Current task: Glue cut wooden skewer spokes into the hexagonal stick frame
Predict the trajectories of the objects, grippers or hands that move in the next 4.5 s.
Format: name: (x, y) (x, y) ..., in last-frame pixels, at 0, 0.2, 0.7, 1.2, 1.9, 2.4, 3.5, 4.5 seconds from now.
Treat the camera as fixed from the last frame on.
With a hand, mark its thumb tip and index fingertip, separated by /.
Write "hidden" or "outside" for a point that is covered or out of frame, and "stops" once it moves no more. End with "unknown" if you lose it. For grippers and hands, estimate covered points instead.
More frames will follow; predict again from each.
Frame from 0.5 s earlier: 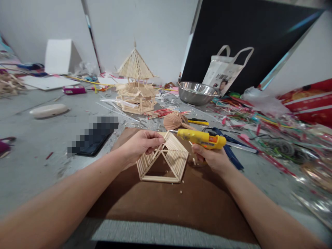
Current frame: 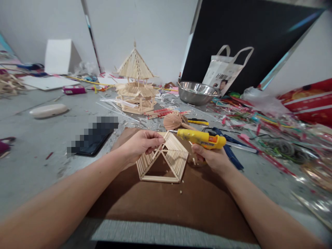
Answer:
cut wooden skewer piece: (162, 140) (162, 140) (164, 140) (162, 170) (161, 173) (162, 174) (160, 177) (160, 177)
left hand: (166, 140)/(163, 144) (166, 140)/(162, 145) (165, 143)/(164, 146) (164, 167)/(166, 170) (166, 171)/(167, 174) (164, 173)/(164, 176) stops

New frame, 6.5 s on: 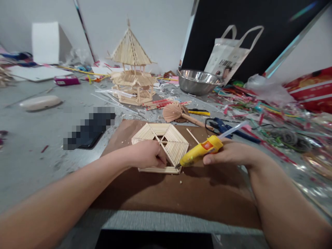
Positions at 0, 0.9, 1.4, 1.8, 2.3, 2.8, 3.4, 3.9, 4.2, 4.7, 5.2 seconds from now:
yellow hot glue gun: (204, 149) (205, 152) (206, 147) (208, 137) (211, 119) (197, 118) (195, 121) stops
short wooden skewer piece: (193, 136) (193, 136) (193, 136) (193, 136) (193, 136) (193, 136) (188, 137) (173, 155) (171, 158) (162, 163) (162, 165)
left hand: (162, 166)/(164, 169) (163, 166)/(165, 168) (163, 166)/(166, 168) (164, 159)/(164, 163) (159, 132)/(159, 136) (156, 131)/(156, 134) (156, 131)/(156, 134) (170, 155)/(169, 155) (168, 159)/(169, 160) (161, 161)/(158, 166) (158, 163)/(160, 168)
right hand: (204, 162)/(197, 159) (207, 165)/(198, 160) (208, 161)/(198, 156) (207, 144)/(200, 142) (210, 123)/(210, 122) (197, 126)/(196, 122) (195, 139)/(195, 142) (178, 159)/(178, 162) (176, 159)/(174, 161) (179, 152)/(179, 155) (178, 153)/(178, 156)

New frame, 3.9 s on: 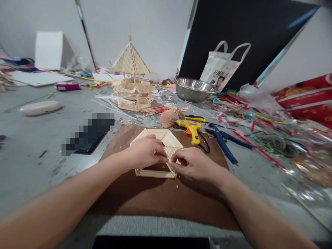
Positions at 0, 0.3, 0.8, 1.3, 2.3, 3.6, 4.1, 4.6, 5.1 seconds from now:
short wooden skewer piece: (169, 160) (167, 163) (160, 167) (159, 169) (159, 171) (149, 131) (137, 128) (137, 130) (137, 132)
long wooden skewer: (304, 205) (304, 205) (304, 205) (304, 205) (304, 205) hidden hidden hidden (168, 151)
left hand: (168, 159)/(166, 160) (165, 163)/(166, 165) (158, 166)/(155, 171) (156, 167)/(158, 172) (156, 169)/(158, 172) (152, 134)/(152, 135) (134, 125)/(135, 126) (143, 123)/(143, 125) (165, 156)/(165, 155)
right hand: (175, 163)/(175, 166) (172, 164)/(171, 166) (176, 156)/(176, 160) (175, 158)/(175, 161) (176, 158)/(175, 162) (232, 140)/(234, 140) unknown

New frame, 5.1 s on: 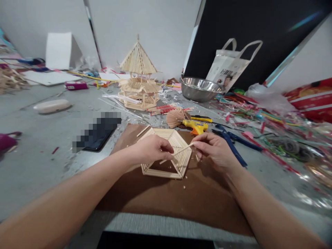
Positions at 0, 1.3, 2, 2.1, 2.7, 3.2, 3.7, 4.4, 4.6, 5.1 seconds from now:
long wooden skewer: (179, 151) (190, 150) (198, 161) (197, 161) (196, 164) (195, 159) (196, 153) (179, 165) (176, 168) (172, 168)
left hand: (172, 156)/(172, 156) (170, 173)/(167, 174) (171, 171)/(166, 173) (171, 171)/(166, 173) (171, 171)/(165, 172) (171, 170)/(166, 173) (170, 159)/(166, 162) (166, 167)/(167, 169) (165, 168)/(167, 171) (162, 167)/(163, 171)
right hand: (194, 143)/(194, 142) (201, 139)/(202, 138) (203, 143)/(203, 142) (202, 144)/(203, 143) (199, 147)/(200, 146) (201, 144)/(202, 142) (201, 144)/(201, 143) (191, 161)/(190, 161) (188, 167)/(188, 168) (185, 168)/(186, 170)

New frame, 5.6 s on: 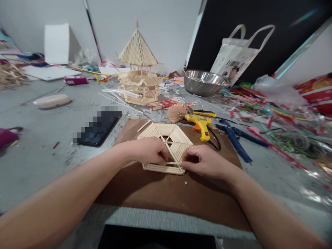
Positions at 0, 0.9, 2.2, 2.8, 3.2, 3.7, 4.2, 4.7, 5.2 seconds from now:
blue ratchet cutter: (232, 133) (232, 133) (232, 133) (232, 133) (232, 133) (234, 131) (264, 97) (230, 108) (256, 113)
long wooden skewer: (172, 163) (170, 166) (170, 166) (180, 156) (182, 144) (172, 131) (174, 128) (180, 135) (187, 146)
left hand: (164, 163)/(166, 166) (162, 163)/(164, 167) (162, 163)/(164, 166) (177, 155)/(174, 157) (178, 148)/(170, 154) (171, 132)/(166, 140) (170, 129)/(170, 136) (176, 136)/(174, 142) (185, 146)/(185, 151)
right hand: (184, 164)/(183, 167) (185, 167)/(183, 168) (184, 167)/(183, 170) (186, 157)/(184, 159) (192, 144)/(189, 145) (228, 138)/(234, 140) (242, 115)/(243, 114) (212, 135)/(206, 127) (224, 138)/(205, 124)

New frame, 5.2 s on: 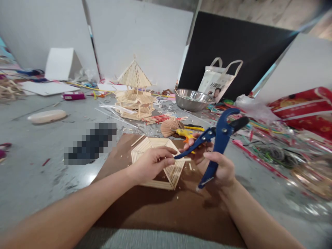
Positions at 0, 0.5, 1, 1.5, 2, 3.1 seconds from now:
blue ratchet cutter: (220, 135) (185, 144) (176, 153) (175, 153) (175, 153) (174, 150)
long wooden skewer: (176, 160) (167, 141) (170, 147) (170, 148) (170, 146) (169, 140)
left hand: (174, 160)/(174, 165) (164, 144)/(164, 149) (166, 150)/(170, 153) (167, 151)/(170, 154) (167, 151)/(163, 159) (165, 146)/(168, 147)
right hand: (206, 153)/(191, 139) (186, 157)/(187, 139) (182, 166)/(178, 150) (181, 166)/(178, 152) (182, 166)/(179, 157) (178, 163)/(181, 159)

